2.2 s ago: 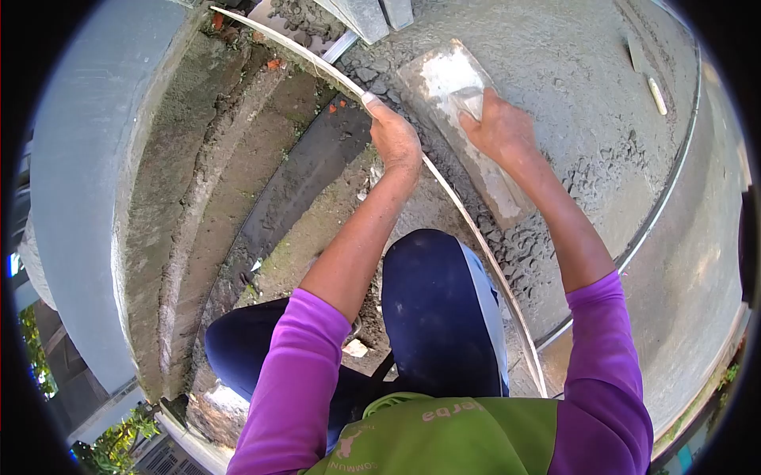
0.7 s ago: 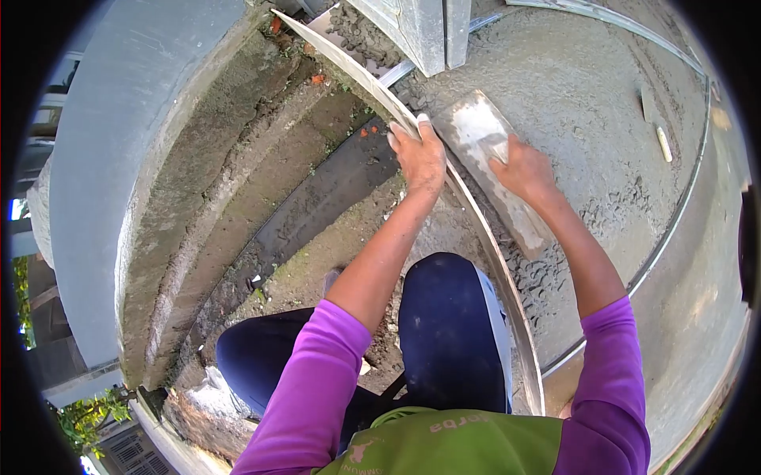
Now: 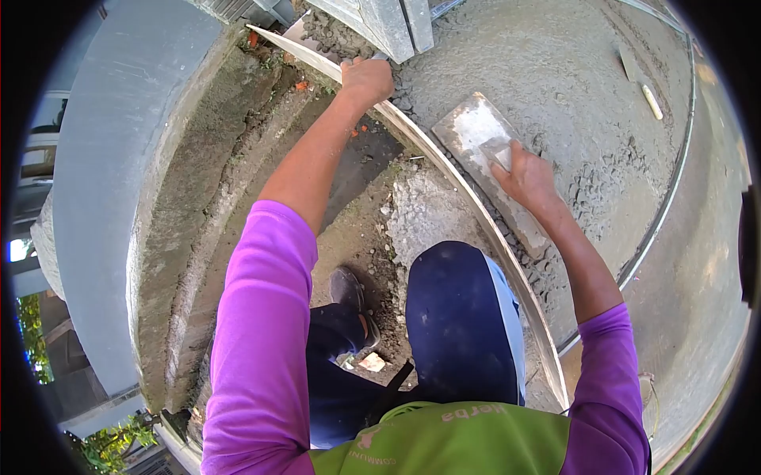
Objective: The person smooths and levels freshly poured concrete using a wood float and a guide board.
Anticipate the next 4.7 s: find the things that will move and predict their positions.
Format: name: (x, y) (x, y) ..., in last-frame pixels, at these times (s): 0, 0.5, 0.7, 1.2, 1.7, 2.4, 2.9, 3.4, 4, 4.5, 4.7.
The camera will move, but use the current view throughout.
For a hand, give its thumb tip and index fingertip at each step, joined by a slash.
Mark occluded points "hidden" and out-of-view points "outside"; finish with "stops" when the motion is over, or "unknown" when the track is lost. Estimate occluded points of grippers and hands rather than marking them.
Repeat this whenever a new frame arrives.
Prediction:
wooden concrete float: (499, 172) (481, 153) (481, 132) (501, 139) (478, 142) (514, 111) (500, 152) (503, 151) (536, 167) (517, 138) (518, 133)
left hand: (379, 85)/(374, 80) (339, 38)/(309, 35) (367, 93)/(362, 99) (406, 111)/(393, 116) unknown
right hand: (496, 166)/(515, 156) (467, 137)/(486, 127) (470, 114)/(488, 108) (485, 126)/(503, 123) (460, 129)/(477, 114) (503, 80)/(523, 78) (494, 150)/(510, 130) (498, 141)/(517, 133) (532, 151)/(549, 150) (515, 118)/(533, 115) (515, 114)/(533, 109)

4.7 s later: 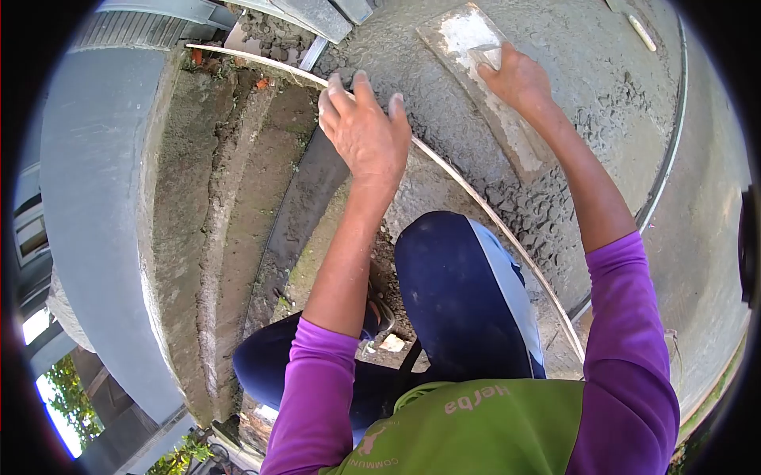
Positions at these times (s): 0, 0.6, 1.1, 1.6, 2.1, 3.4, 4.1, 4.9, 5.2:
wooden concrete float: (493, 88) (479, 99) (498, 101) (540, 103) (562, 114) (539, 65) (642, 140) (562, 105) (498, 88)
left hand: (397, 90)/(354, 75) (387, 84)/(368, 90) (366, 95)/(337, 109) (391, 96)/(365, 106) (389, 96)/(365, 103) (392, 92)/(365, 101) (390, 93)/(371, 103) (386, 93)/(363, 102) (383, 92)/(363, 105)
right hand: (485, 67)/(507, 57) (468, 80)/(490, 71) (487, 90)/(505, 82) (540, 90)/(560, 87) (562, 93)/(584, 93) (532, 47)/(554, 44) (648, 114)/(656, 132) (564, 97)/(581, 100) (492, 80)/(509, 66)

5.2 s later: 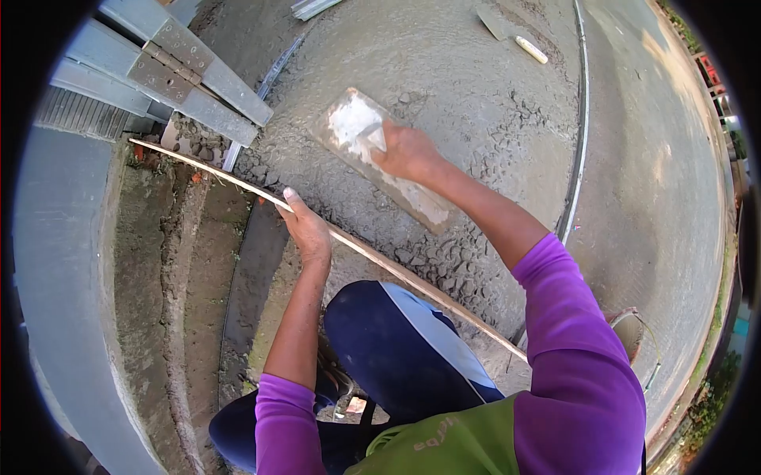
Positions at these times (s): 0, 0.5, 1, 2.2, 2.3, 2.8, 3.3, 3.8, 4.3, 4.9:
wooden concrete float: (385, 159) (382, 144) (342, 167) (489, 145) (473, 152) (453, 175) (426, 189) (606, 428) (674, 424) hidden
left hand: (287, 189)/(277, 198) (288, 190)/(277, 199) (281, 192)/(275, 205) (258, 265)/(237, 245) (244, 324)/(214, 284) (254, 392)/(222, 351) (277, 377)/(270, 349) outside outside outside
right hand: (378, 154)/(394, 136) (374, 132)/(392, 114) (329, 157)/(344, 134) (483, 119)/(504, 119) (468, 127)/(489, 126) (443, 159)/(465, 156) (412, 176)/(433, 153) (608, 406)/(621, 393) (683, 408)/(692, 379) unknown

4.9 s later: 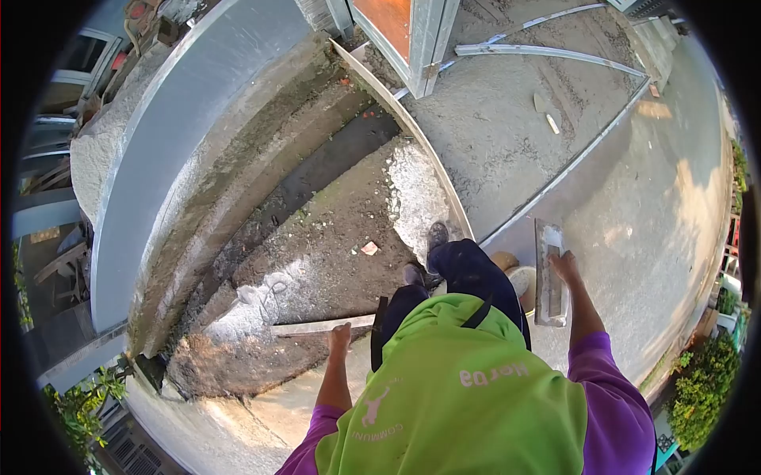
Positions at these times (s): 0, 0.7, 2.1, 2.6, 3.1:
wooden concrete float: (549, 273) (544, 340) (519, 403) (524, 418) (538, 417)
left hand: (351, 326)/(346, 326) (336, 335)/(337, 339) (389, 339)/(379, 334) (437, 323)/(421, 316) (492, 353)/(475, 346)
right hand: (550, 256)/(561, 259) (548, 326)/(558, 327) (528, 399)/(531, 402) (537, 413)/(535, 416) (549, 413)/(547, 416)

